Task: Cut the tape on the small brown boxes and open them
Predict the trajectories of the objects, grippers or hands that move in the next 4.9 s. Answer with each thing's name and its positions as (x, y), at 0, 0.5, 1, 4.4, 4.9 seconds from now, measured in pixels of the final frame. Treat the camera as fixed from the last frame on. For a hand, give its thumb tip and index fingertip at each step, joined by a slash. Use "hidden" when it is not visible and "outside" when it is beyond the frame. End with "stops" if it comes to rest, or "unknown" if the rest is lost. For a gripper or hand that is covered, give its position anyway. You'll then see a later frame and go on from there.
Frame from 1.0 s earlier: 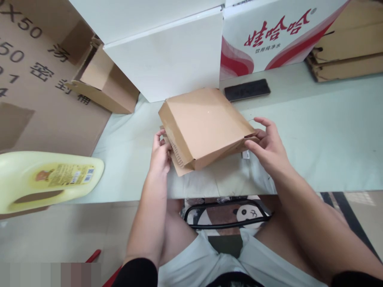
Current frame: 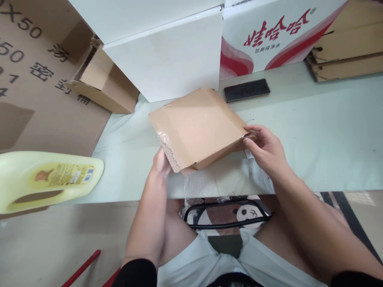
small brown cardboard box: (201, 130) (201, 127) (200, 128) (231, 181) (223, 170)
left hand: (169, 138)/(173, 141) (171, 141)/(171, 151) (153, 141)/(163, 159) unknown
right hand: (243, 140)/(243, 130) (241, 140)/(240, 130) (242, 139)/(242, 130) (246, 133)/(246, 143) unknown

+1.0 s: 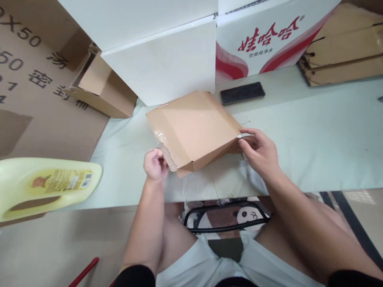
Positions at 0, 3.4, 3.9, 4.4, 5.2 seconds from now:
small brown cardboard box: (196, 132) (227, 184) (221, 172) (218, 166) (206, 120)
right hand: (239, 142)/(238, 133) (242, 136)/(243, 145) unknown

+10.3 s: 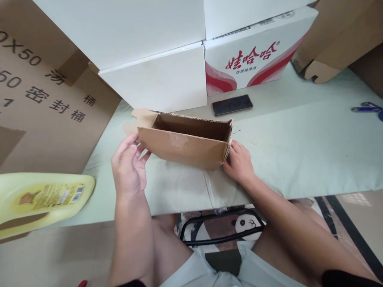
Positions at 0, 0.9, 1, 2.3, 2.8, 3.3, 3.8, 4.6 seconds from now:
small brown cardboard box: (184, 140) (189, 152) (188, 153) (193, 150) (190, 155) (189, 152) (191, 150) (193, 149)
left hand: (139, 144)/(139, 136) (134, 164)/(152, 160) (133, 167)/(154, 161) (150, 163)/(166, 161) (153, 183)/(155, 145) (155, 176)/(157, 141) (161, 162)/(155, 139) (166, 151)/(165, 148)
right hand: (223, 157)/(220, 149) (235, 154)/(236, 160) (239, 149)/(240, 158) (230, 156)/(220, 154) (226, 164)/(222, 150) (242, 167)/(216, 155) (222, 162)/(223, 136) (225, 153)/(221, 136)

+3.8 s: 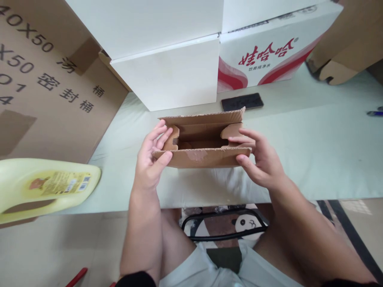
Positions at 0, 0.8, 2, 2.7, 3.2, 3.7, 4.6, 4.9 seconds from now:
small brown cardboard box: (203, 143) (204, 143) (184, 121) (191, 133) (206, 130) (208, 140) stops
left hand: (172, 154)/(166, 130) (175, 144)/(174, 142) (162, 139)/(153, 126) (156, 136)/(165, 138) (181, 141)/(185, 138) (181, 143)/(182, 141) (196, 157)/(200, 141) (196, 157)/(200, 141)
right hand: (234, 158)/(236, 132) (236, 150)/(232, 132) (238, 145)/(232, 129) (222, 157)/(217, 135) (227, 157)/(221, 133) (225, 161)/(218, 145) (240, 141)/(242, 150) (239, 152)/(238, 146)

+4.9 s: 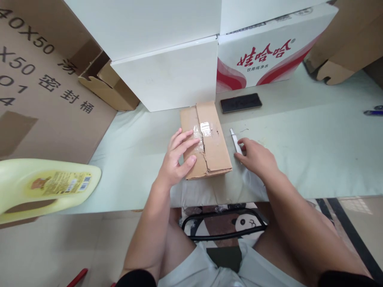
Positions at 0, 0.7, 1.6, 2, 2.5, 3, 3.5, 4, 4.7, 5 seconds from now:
small brown cardboard box: (206, 140) (206, 140) (234, 152) (224, 152) stops
white utility knife: (237, 145) (240, 135) (282, 145) (249, 156) (238, 158) (241, 158) (240, 156) (246, 163) (250, 165) (254, 168)
left hand: (196, 156)/(199, 141) (196, 157)/(199, 141) (230, 172)/(231, 153) (221, 172)/(227, 154) stops
right hand: (238, 152)/(237, 146) (242, 146)/(239, 130) (261, 142)/(256, 131) (236, 152)/(233, 148) (233, 154)/(229, 152) (232, 154)/(230, 152) (234, 154)/(229, 153) (236, 157)/(233, 156) (236, 157)/(235, 160) (240, 161)/(236, 160)

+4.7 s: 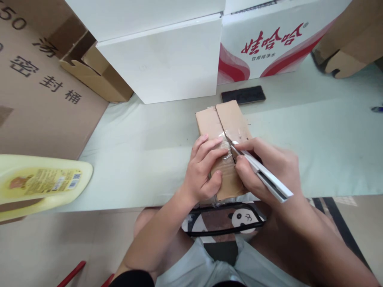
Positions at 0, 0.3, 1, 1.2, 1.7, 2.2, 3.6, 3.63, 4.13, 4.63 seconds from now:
small brown cardboard box: (224, 150) (225, 150) (225, 149) (226, 149) (230, 151) (203, 145) (210, 134) (210, 133) (204, 125) (204, 128)
white utility knife: (261, 169) (265, 172) (275, 181) (289, 190) (296, 138) (249, 141) (260, 132) stops
left hand: (223, 173)/(230, 152) (223, 173)/(229, 152) (224, 173)/(229, 152) (223, 173)/(228, 152) (214, 171)/(223, 153) (182, 155)/(173, 146) (178, 145)/(175, 139) (176, 145)/(174, 138) (163, 137)/(161, 124) (168, 142)/(164, 132)
right hand: (240, 157)/(238, 159) (244, 160)/(240, 159) (247, 164)/(244, 166) (256, 167)/(250, 172) (293, 129)/(290, 126) (250, 147)/(243, 134) (228, 158)/(229, 141) (227, 157)/(230, 140) (226, 149)/(237, 133) (241, 138)/(234, 142)

